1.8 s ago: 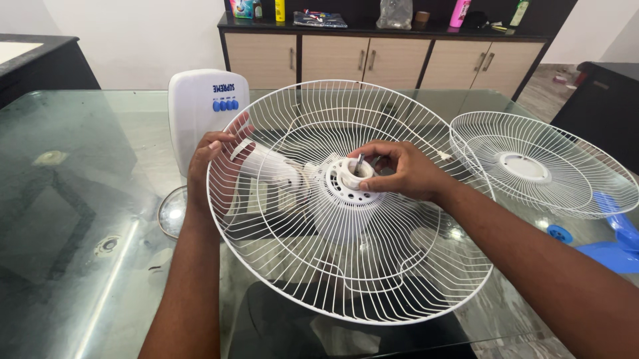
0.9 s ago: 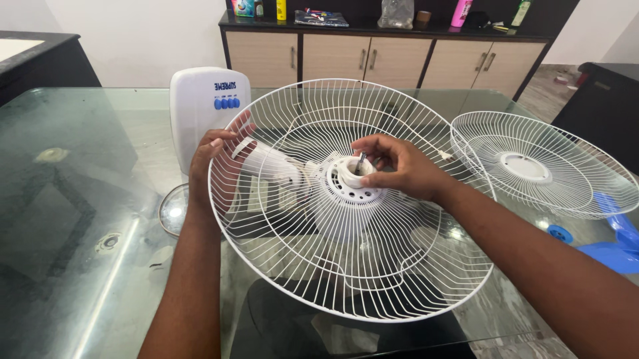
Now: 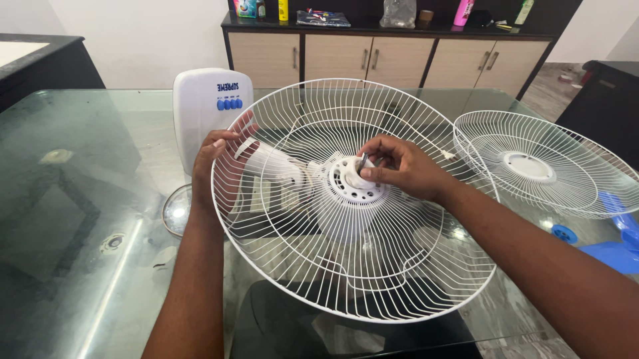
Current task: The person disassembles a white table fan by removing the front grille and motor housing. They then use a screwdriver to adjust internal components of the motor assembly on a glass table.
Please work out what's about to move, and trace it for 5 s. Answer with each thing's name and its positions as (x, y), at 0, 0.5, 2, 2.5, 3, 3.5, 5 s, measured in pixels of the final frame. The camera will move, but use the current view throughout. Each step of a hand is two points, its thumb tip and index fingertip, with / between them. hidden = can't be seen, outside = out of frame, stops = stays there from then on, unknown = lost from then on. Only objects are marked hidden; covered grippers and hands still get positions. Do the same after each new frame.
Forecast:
right hand: (362, 175)/(359, 158) (361, 189)/(346, 159) (365, 183)/(358, 156) (371, 182)/(353, 151) (361, 187)/(355, 159) (361, 188)/(352, 161) (367, 164)/(355, 158)

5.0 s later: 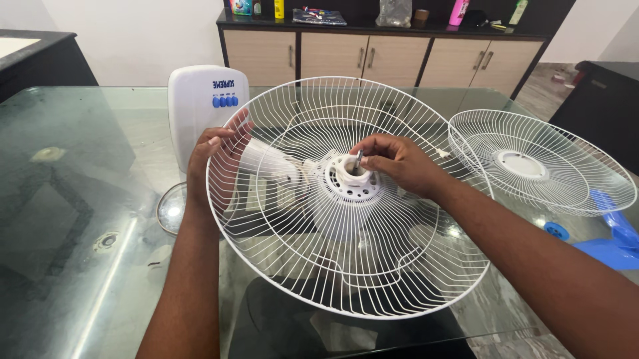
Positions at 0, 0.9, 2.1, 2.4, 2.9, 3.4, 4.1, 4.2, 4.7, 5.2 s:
right hand: (365, 162)/(353, 155) (351, 188)/(351, 158) (355, 187)/(349, 158) (362, 187)/(348, 155) (365, 180)/(353, 153) (368, 161)/(362, 155) (357, 184)/(353, 158) stops

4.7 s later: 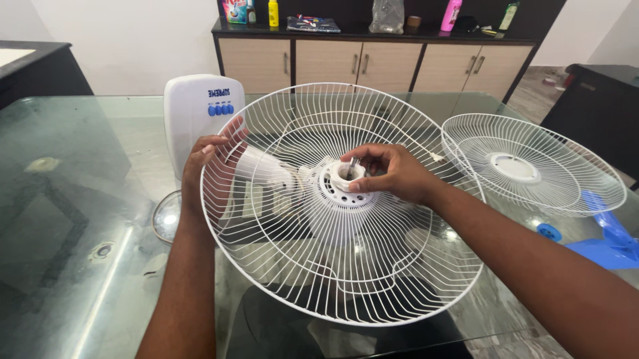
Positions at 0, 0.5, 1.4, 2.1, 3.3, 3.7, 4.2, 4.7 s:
right hand: (350, 190)/(345, 163) (353, 190)/(349, 162) (351, 191)/(344, 163) (363, 183)/(345, 154) (355, 195)/(339, 163) (363, 190)/(342, 156) (367, 178)/(344, 151) (361, 160)/(350, 149)

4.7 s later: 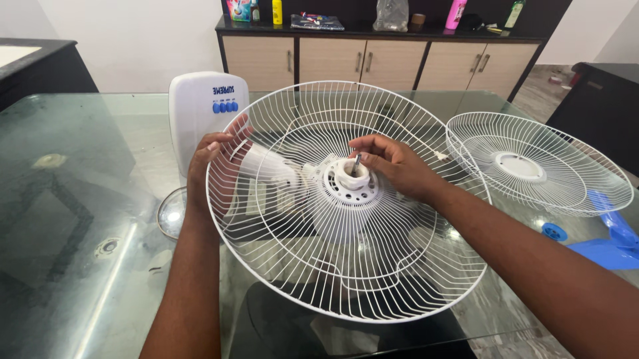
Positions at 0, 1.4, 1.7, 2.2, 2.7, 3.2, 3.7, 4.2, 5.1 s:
white wire rear fan grille with open hub: (350, 183) (348, 183) (348, 181) (347, 185) (336, 186) (330, 184) (336, 185) (336, 181) (346, 182)
white plastic locking nut: (352, 173) (355, 174) (354, 171) (369, 143) (566, 175) (469, 218) (464, 227) (462, 227) hidden
left hand: (213, 146)/(229, 135) (212, 147)/(228, 137) (213, 146)/(229, 136) (213, 147)/(230, 137) (212, 152)/(224, 135) (219, 155)/(238, 134) (195, 147)/(239, 140) (193, 149)/(247, 150) (212, 154)/(257, 149)
right hand: (364, 157)/(353, 146) (356, 192)/(347, 157) (359, 192)/(344, 157) (370, 164)/(361, 132) (598, 175)/(555, 172) (467, 219)/(467, 213) (460, 222)/(467, 216) (469, 213)/(485, 205) (447, 221)/(452, 208)

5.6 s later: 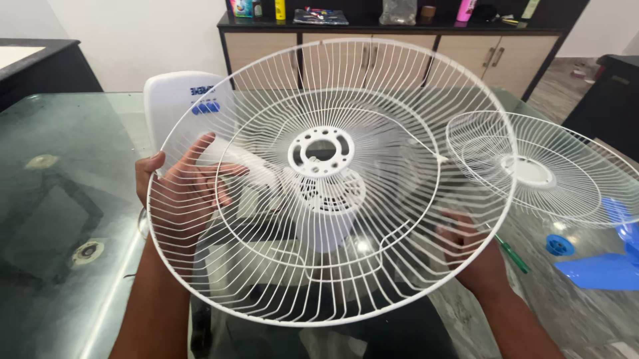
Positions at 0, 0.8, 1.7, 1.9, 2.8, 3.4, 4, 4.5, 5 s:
white wire rear fan grille with open hub: (321, 153) (64, 37) outside outside (13, 200) (56, 199) (67, 196) stops
left hand: (155, 154)/(215, 135) (1, 190)/(58, 137) (71, 189)/(20, 207) (75, 196)/(29, 218) (98, 209)/(61, 231) (109, 202)/(107, 209) (149, 176)/(106, 186) (319, 210)/(305, 165) (317, 224)/(306, 166)
right hand: (440, 236)/(441, 221) (439, 217)/(447, 228) (449, 216)/(453, 220) (450, 216)/(455, 222) (450, 225)/(456, 212) (448, 231)/(452, 214) (442, 231)/(446, 214) (372, 233)/(393, 188) (327, 249)/(356, 184)

